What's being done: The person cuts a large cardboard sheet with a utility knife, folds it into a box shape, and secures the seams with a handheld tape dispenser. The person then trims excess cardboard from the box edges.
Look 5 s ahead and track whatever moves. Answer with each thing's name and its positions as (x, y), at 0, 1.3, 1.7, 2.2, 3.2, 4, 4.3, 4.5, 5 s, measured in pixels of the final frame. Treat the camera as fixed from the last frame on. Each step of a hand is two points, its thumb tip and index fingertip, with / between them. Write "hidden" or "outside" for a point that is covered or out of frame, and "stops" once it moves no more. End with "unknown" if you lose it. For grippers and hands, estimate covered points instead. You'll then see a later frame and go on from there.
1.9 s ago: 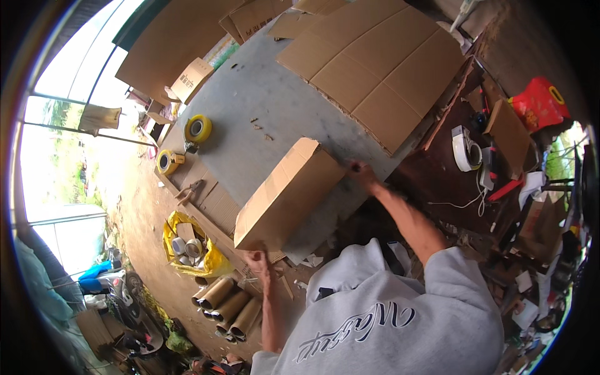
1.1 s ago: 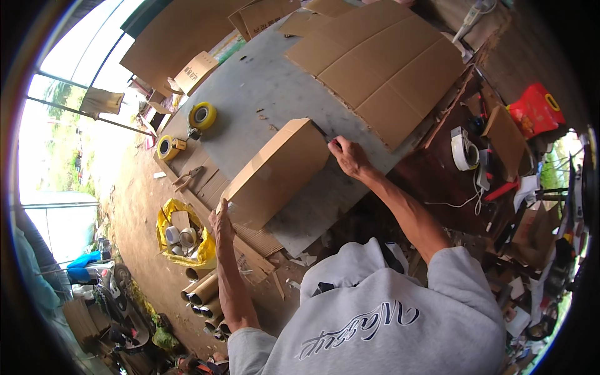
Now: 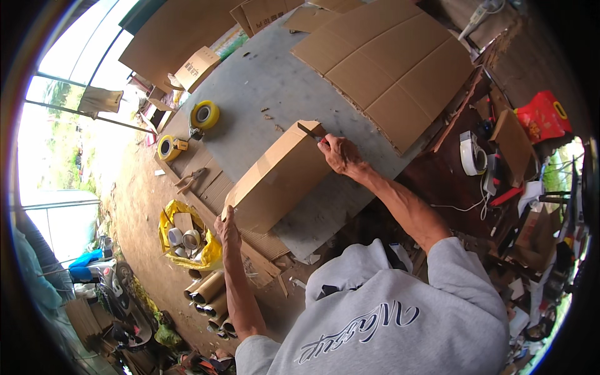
triangular cardboard box: (277, 178) (281, 178) (294, 162) (273, 204) (289, 189) (295, 193) stops
red and black utility knife: (319, 139) (384, 124) stops
left hand: (228, 206)/(230, 209) (213, 216)/(220, 218) (243, 191)/(253, 186) (239, 212)/(229, 175) (234, 172)/(241, 153) (238, 155)/(252, 148) (245, 147)/(252, 147) stops
right hand: (320, 144)/(328, 145) (328, 158)/(327, 150) (263, 217)/(275, 213) (249, 147)/(260, 149) (264, 153)/(264, 145) (245, 154)/(260, 158) (255, 144)/(265, 144) (272, 161)/(268, 154) (333, 190)/(300, 157)

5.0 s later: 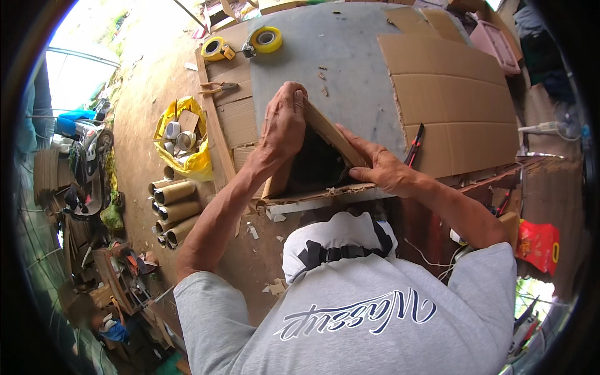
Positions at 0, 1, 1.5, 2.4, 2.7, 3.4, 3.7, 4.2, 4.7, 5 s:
triangular cardboard box: (316, 157) (311, 151) (315, 145) (305, 139) (307, 138) (312, 137) (317, 141) (319, 143) (321, 136) (319, 134)
left hand: (299, 89)/(304, 93) (299, 87)/(299, 90) (281, 148)/(282, 126) (267, 159)/(263, 141) (261, 139)/(267, 125) (284, 177)/(280, 159) (284, 176)/(282, 168) (284, 176)/(275, 171) (289, 152)/(263, 116) (285, 148)/(276, 116)
right hand: (347, 174)/(336, 128) (333, 168)/(348, 141) (339, 164)/(343, 135) (333, 176)/(332, 125) (335, 184)/(344, 135) (340, 150)/(354, 139) (348, 144)/(363, 140) (361, 166)/(369, 157) (363, 170)/(363, 166) (358, 175)/(357, 154)

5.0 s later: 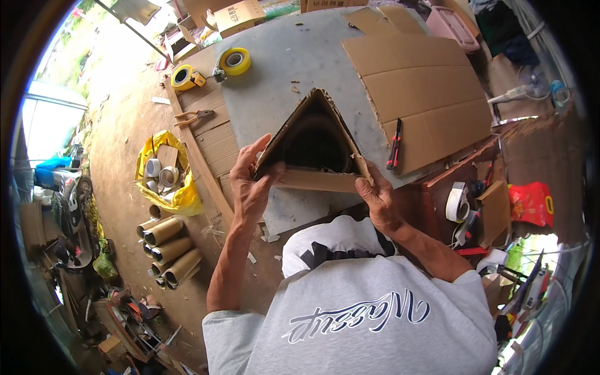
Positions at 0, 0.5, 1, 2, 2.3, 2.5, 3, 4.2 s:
triangular cardboard box: (314, 147) (316, 152) (323, 158) (309, 155) (316, 156) (316, 155) (306, 166) (332, 174)
left hand: (283, 167)/(268, 137) (282, 170)/(274, 141) (304, 190)/(299, 149) (305, 119)/(326, 97) (324, 121)/(324, 113) (327, 80)/(337, 90) (276, 108)/(276, 121) (330, 154)/(341, 123)
right hand: (358, 180)/(352, 160) (356, 184)/(360, 154) (345, 200)/(357, 157) (343, 197)/(349, 161) (349, 195)/(350, 157) (349, 197)/(351, 162) (357, 166)/(352, 142) (445, 199)/(452, 203)

